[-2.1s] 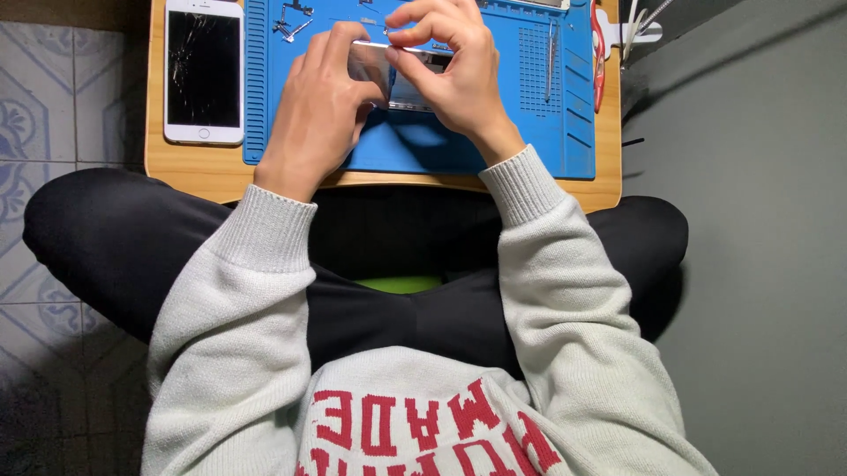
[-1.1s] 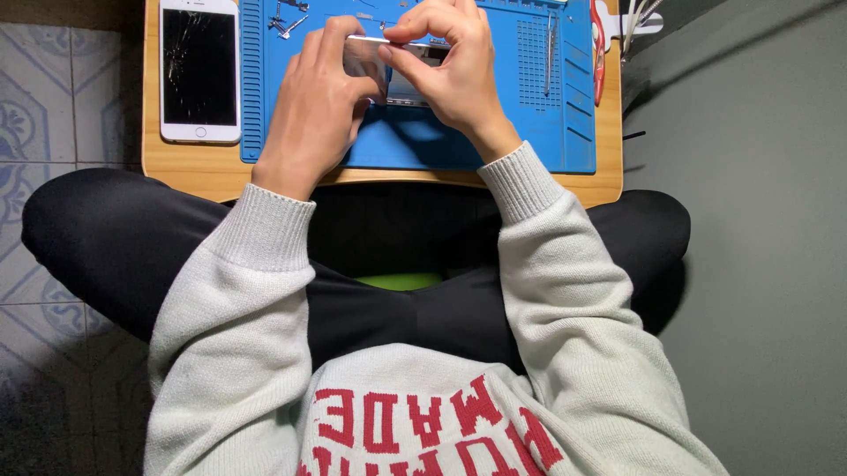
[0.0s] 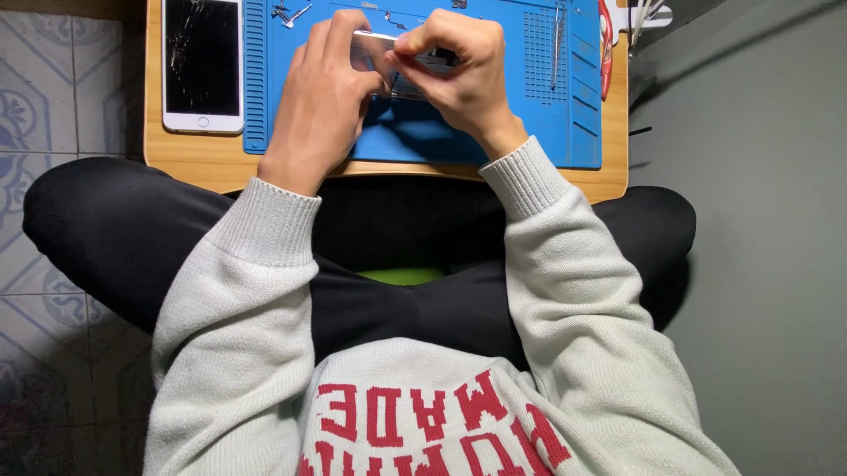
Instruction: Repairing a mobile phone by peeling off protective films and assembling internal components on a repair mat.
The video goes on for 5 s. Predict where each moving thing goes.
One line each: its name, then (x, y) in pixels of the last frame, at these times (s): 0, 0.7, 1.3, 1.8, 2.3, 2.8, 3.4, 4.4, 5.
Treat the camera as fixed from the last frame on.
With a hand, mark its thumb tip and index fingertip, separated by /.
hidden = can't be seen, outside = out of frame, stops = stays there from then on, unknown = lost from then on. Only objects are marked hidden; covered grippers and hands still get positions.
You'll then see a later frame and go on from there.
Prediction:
silver phone back housing: (401, 66) (402, 66) (408, 63) (409, 62) (403, 67) (409, 65) (408, 63) (420, 86) (422, 94)
small blue screwdriver: (396, 71) (395, 72) hidden hidden (463, 91) hidden hidden (449, 143) (467, 150)
left hand: (374, 88)/(372, 94) (369, 94)/(371, 99) (372, 96)/(381, 97) (374, 97)/(381, 92) (378, 93)/(384, 97) (375, 97)/(374, 97) (369, 92)/(374, 98) (386, 76)/(359, 73) (457, 167)/(376, 1)
right hand: (389, 61)/(402, 56) (396, 66)/(398, 53) (444, 27)/(448, 4) (463, 53)/(462, 3) (455, 44)/(455, 44) (461, 50)/(457, 47) (421, 102)/(416, 93) (419, 134)/(418, 130) (435, 147)/(437, 144)

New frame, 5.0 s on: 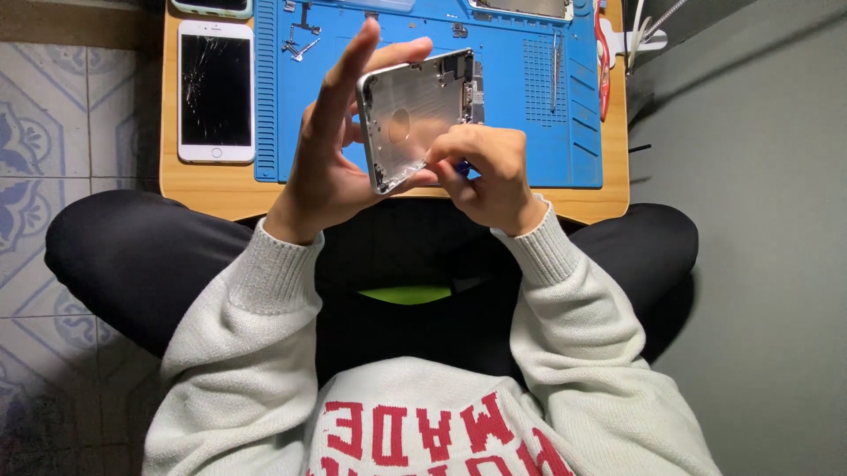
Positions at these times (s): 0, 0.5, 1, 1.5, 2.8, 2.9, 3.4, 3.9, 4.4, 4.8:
silver phone back housing: (416, 116) (419, 128) (415, 129) (412, 101) (399, 90) (398, 87) stops
small blue screwdriver: (462, 167) (460, 167) (462, 167) (447, 155) (429, 108) (431, 103) (412, 82) (408, 87) (407, 89) (402, 91)
left hand: (452, 184)/(368, 34) (453, 182)/(423, 95) (449, 186)/(420, 86) (421, 165)/(396, 59) (356, 120)/(370, 67) (359, 118)/(369, 63) (365, 121)/(366, 68) stops
right hand: (431, 164)/(432, 161) (423, 175)/(428, 165) (410, 183)/(426, 166) (422, 142)/(424, 143) (421, 127)/(428, 86) (425, 130)/(431, 89) (398, 90)/(420, 68) (392, 96)/(416, 78) (391, 97)/(414, 79) (389, 100)/(406, 83)

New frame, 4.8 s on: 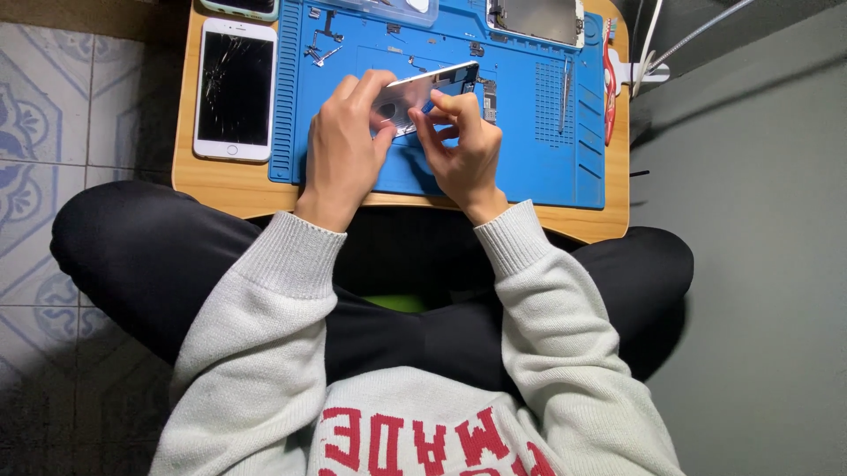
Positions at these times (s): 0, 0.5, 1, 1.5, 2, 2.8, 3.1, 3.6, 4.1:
small blue screwdriver: (426, 107) (412, 112) (412, 114) (410, 109) (412, 103) (408, 100) (407, 107) (406, 106) hidden
right hand: (412, 114)/(432, 100) (409, 103)/(416, 95) (415, 105)/(413, 87) (412, 110)/(404, 81) (408, 113)/(404, 81) (404, 100)/(400, 86) (407, 95)/(403, 87) (408, 96)/(404, 92) (403, 88)/(407, 86)

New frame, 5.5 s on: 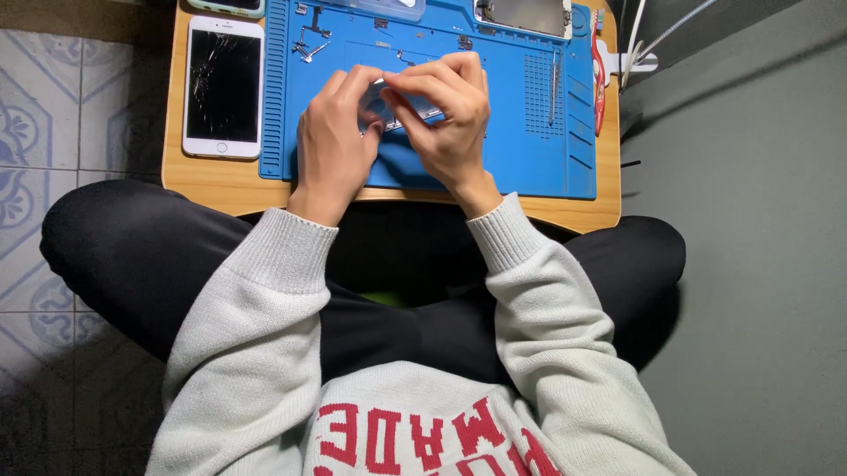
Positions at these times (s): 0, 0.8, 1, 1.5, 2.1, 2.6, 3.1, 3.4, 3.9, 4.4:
silver phone back housing: (402, 99) (407, 97) (405, 98) (392, 95) (405, 116) (403, 88) (341, 94) (334, 93) (367, 90) (410, 91)
small blue screwdriver: hidden hidden hidden hidden (488, 126) (460, 130) (525, 5) outside (440, 13) outside
left hand: (372, 126)/(383, 86) (377, 119)/(381, 82) (373, 119)/(378, 80) (366, 98)/(362, 56) (377, 95)/(343, 37) (369, 95)/(372, 59) (323, 63)/(329, 60) (317, 64)/(324, 61) (336, 129)/(336, 115) (387, 134)/(388, 128)
right hand: (385, 96)/(384, 84) (378, 98)/(386, 90) (411, 89)/(423, 58) (409, 140)/(402, 125) (435, 109)/(450, 79) (424, 124)/(424, 144) (512, 27)/outside (474, 24)/outside (433, 40)/(445, 33) outside

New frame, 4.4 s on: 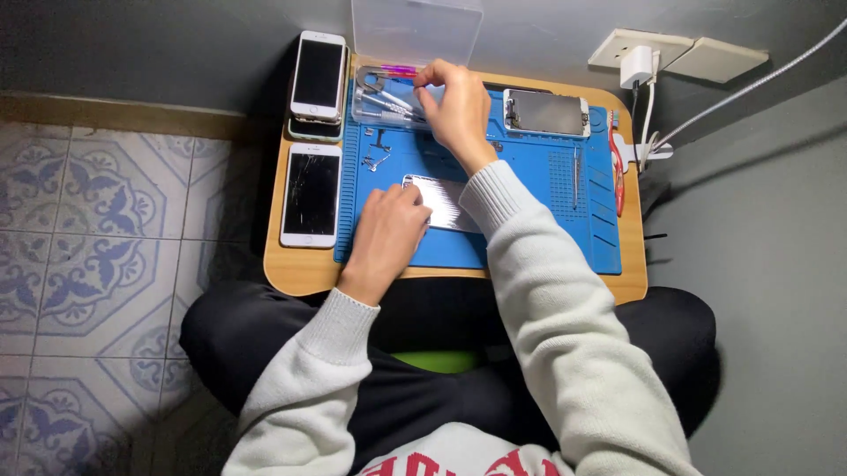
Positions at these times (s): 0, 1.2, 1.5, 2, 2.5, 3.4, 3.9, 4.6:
metal tweezers: (576, 178) (576, 178) (570, 164) (535, 132) (537, 128) (476, 173) (482, 170) (485, 176)
left hand: (422, 224)/(423, 219) (402, 222)/(405, 214) (407, 222)/(406, 211) (408, 225)/(405, 211) (413, 223)/(410, 209) (433, 175)/(439, 164) (438, 179)/(446, 168) (442, 185)/(451, 173)
right hand: (419, 92)/(419, 87) (564, 169)/(582, 184) (564, 175)/(572, 184) (527, 135)/(538, 135) (518, 131)/(530, 132) (479, 182)/(485, 178) (489, 170)/(485, 174) (491, 171)/(490, 177)

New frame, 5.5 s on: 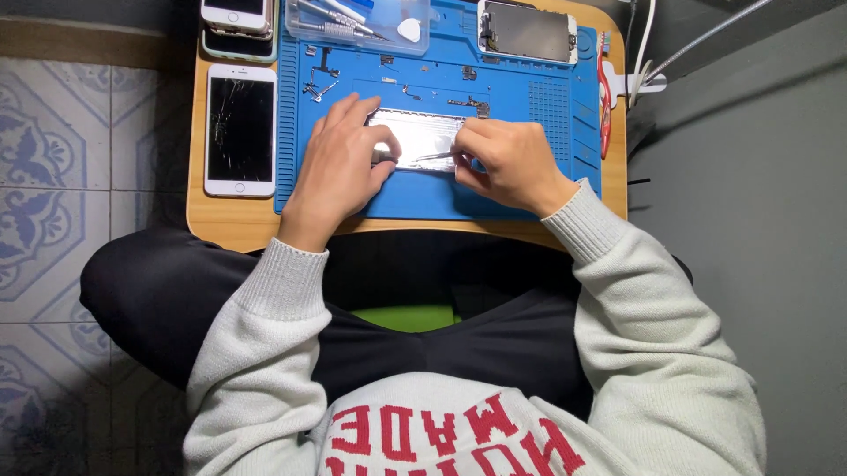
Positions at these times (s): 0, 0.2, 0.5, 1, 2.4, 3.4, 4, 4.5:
metal tweezers: (439, 156) (434, 159) (433, 160) (433, 159) (474, 107) (425, 151) stops
left hand: (387, 168)/(390, 163) (390, 164)/(392, 153) (385, 166)/(387, 147) (386, 165)/(388, 144) (397, 156)/(397, 149) (397, 146)/(388, 152) stops
right hand: (442, 159)/(464, 154) (440, 165)/(462, 158) (455, 165)/(455, 159) (454, 163)/(456, 156) (455, 124)/(469, 98) (437, 153)/(432, 148) stops

